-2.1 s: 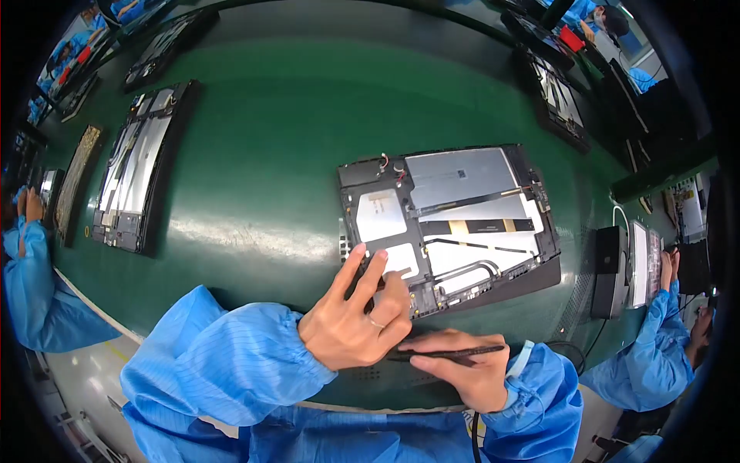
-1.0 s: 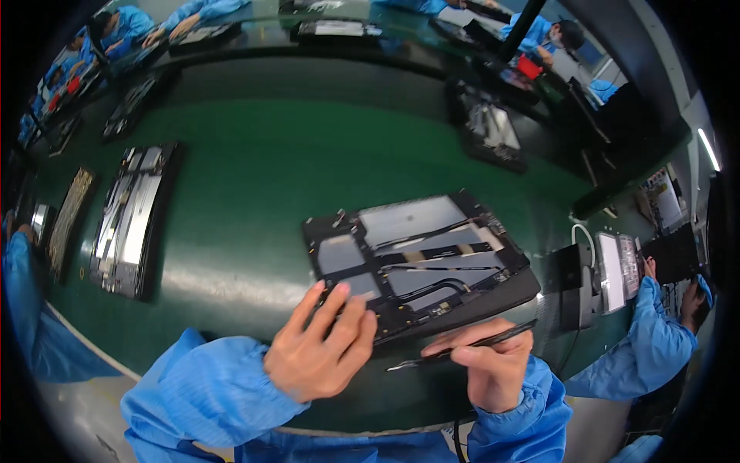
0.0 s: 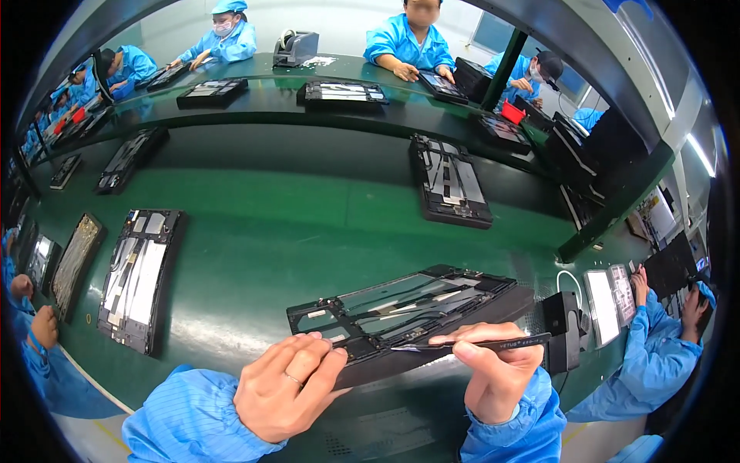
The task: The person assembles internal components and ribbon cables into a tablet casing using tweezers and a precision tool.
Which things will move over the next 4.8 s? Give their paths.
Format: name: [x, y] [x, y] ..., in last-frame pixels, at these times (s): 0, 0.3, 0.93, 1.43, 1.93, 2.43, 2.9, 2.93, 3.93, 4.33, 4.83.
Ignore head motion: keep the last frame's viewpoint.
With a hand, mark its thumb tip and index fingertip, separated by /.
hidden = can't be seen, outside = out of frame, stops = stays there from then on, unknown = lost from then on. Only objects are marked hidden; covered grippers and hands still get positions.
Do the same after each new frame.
black tweezers: [474, 345] [474, 344] [461, 373] [459, 351] [475, 366] [434, 379] [442, 372] [442, 372] [479, 206] [458, 208] [607, 312]
open tablet casing on black foam: [410, 315] [412, 313] [422, 309] [294, 203] [293, 162] [287, 160] stops
open tablet casing on black foam: [450, 178] [450, 178] [450, 178] [450, 178] [450, 178] [450, 178] [450, 178] [450, 178] [450, 178] [452, 171] [600, 295]
left hand: [336, 388]/[342, 352] [335, 387]/[341, 353] [344, 381]/[350, 349] [250, 255]/[256, 221] [343, 236]/[323, 196] [355, 437]/[363, 399] [375, 434]/[382, 391] [376, 434]/[383, 391] [378, 241]/[374, 202] [375, 235]/[375, 192] [482, 365]/[506, 329]
right hand: [461, 350]/[459, 340] [461, 350]/[457, 338] [454, 389]/[472, 382] [444, 356]/[450, 343] [457, 373]/[462, 361] [413, 387]/[412, 374] [421, 380]/[418, 369] [422, 380]/[419, 369] [475, 204]/[474, 202] [457, 207]/[454, 205] [608, 317]/[603, 313]

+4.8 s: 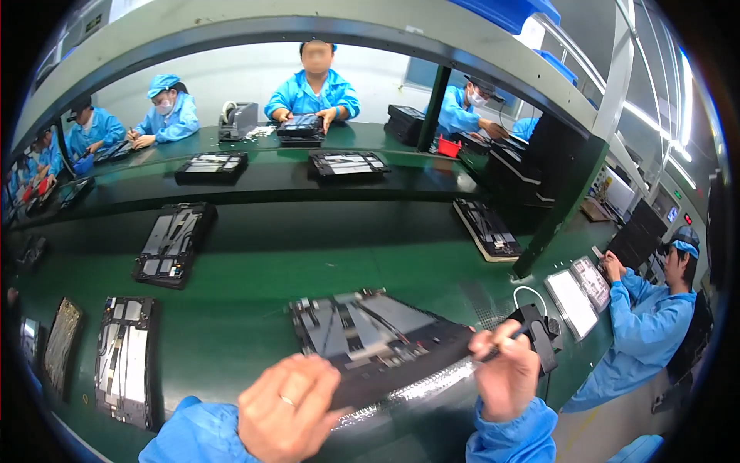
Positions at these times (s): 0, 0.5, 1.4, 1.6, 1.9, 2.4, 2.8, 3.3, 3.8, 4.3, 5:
black tweezers: [505, 341] [483, 407] [474, 412] [474, 411] [486, 400] [534, 292] [509, 281] [396, 311] outside stops
open tablet casing on black foam: [376, 345] [402, 403] [396, 405] [397, 404] [425, 383] [466, 318] [426, 330] [248, 363] [239, 383] stops
left hand: [340, 411]/[335, 377] [365, 447]/[357, 423] [367, 448]/[356, 425] [367, 446]/[355, 424] [356, 438]/[367, 422] [390, 375]/[371, 317] [318, 375]/[326, 343] [215, 414]/[208, 384] [250, 447]/[242, 441] stops
right hand: [508, 347]/[501, 344] [458, 423]/[456, 412] [446, 423]/[443, 414] [443, 424]/[442, 412] [447, 413]/[449, 395] [518, 289]/[520, 280] [508, 278]/[508, 274] [398, 307]/[400, 301] outside outside outside

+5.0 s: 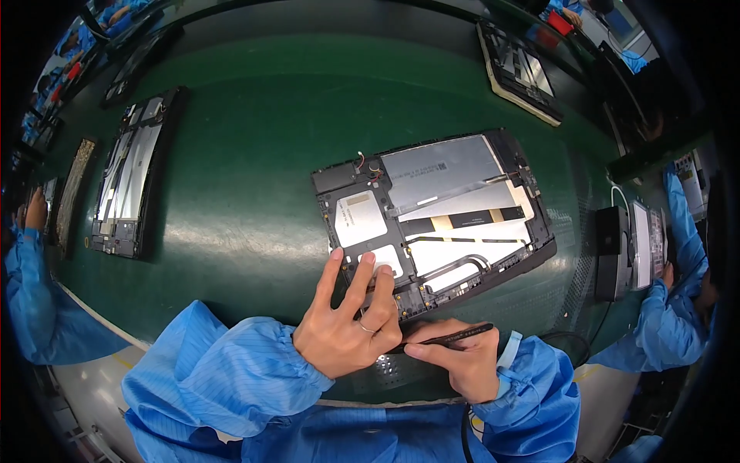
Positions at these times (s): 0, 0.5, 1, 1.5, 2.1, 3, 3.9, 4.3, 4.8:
black tweezers: [445, 338] [545, 309] [588, 244] [585, 246] [595, 241] [537, 283] [523, 285] [537, 250] [528, 102]
open tablet casing on black foam: [435, 222] [503, 203] [628, 191] [628, 182] [571, 187] [360, 3] stops
open tablet casing on cream foam: [519, 72] [519, 72] [519, 72] [519, 72] [519, 72] [519, 72] [519, 72] [519, 72] [481, 46]
left hand: [387, 315]/[382, 308] [390, 308]/[393, 282] [412, 300]/[425, 250] [413, 301]/[424, 253] [396, 290]/[413, 259] [402, 107]/[370, 53] unknown
right hand: [412, 348]/[410, 342] [533, 319]/[530, 307] [574, 249]/[572, 236] [568, 256]/[568, 242] [583, 249]/[587, 230] [514, 290]/[515, 276] [497, 293]/[497, 279] [530, 253]/[530, 245] [523, 98]/[521, 94]

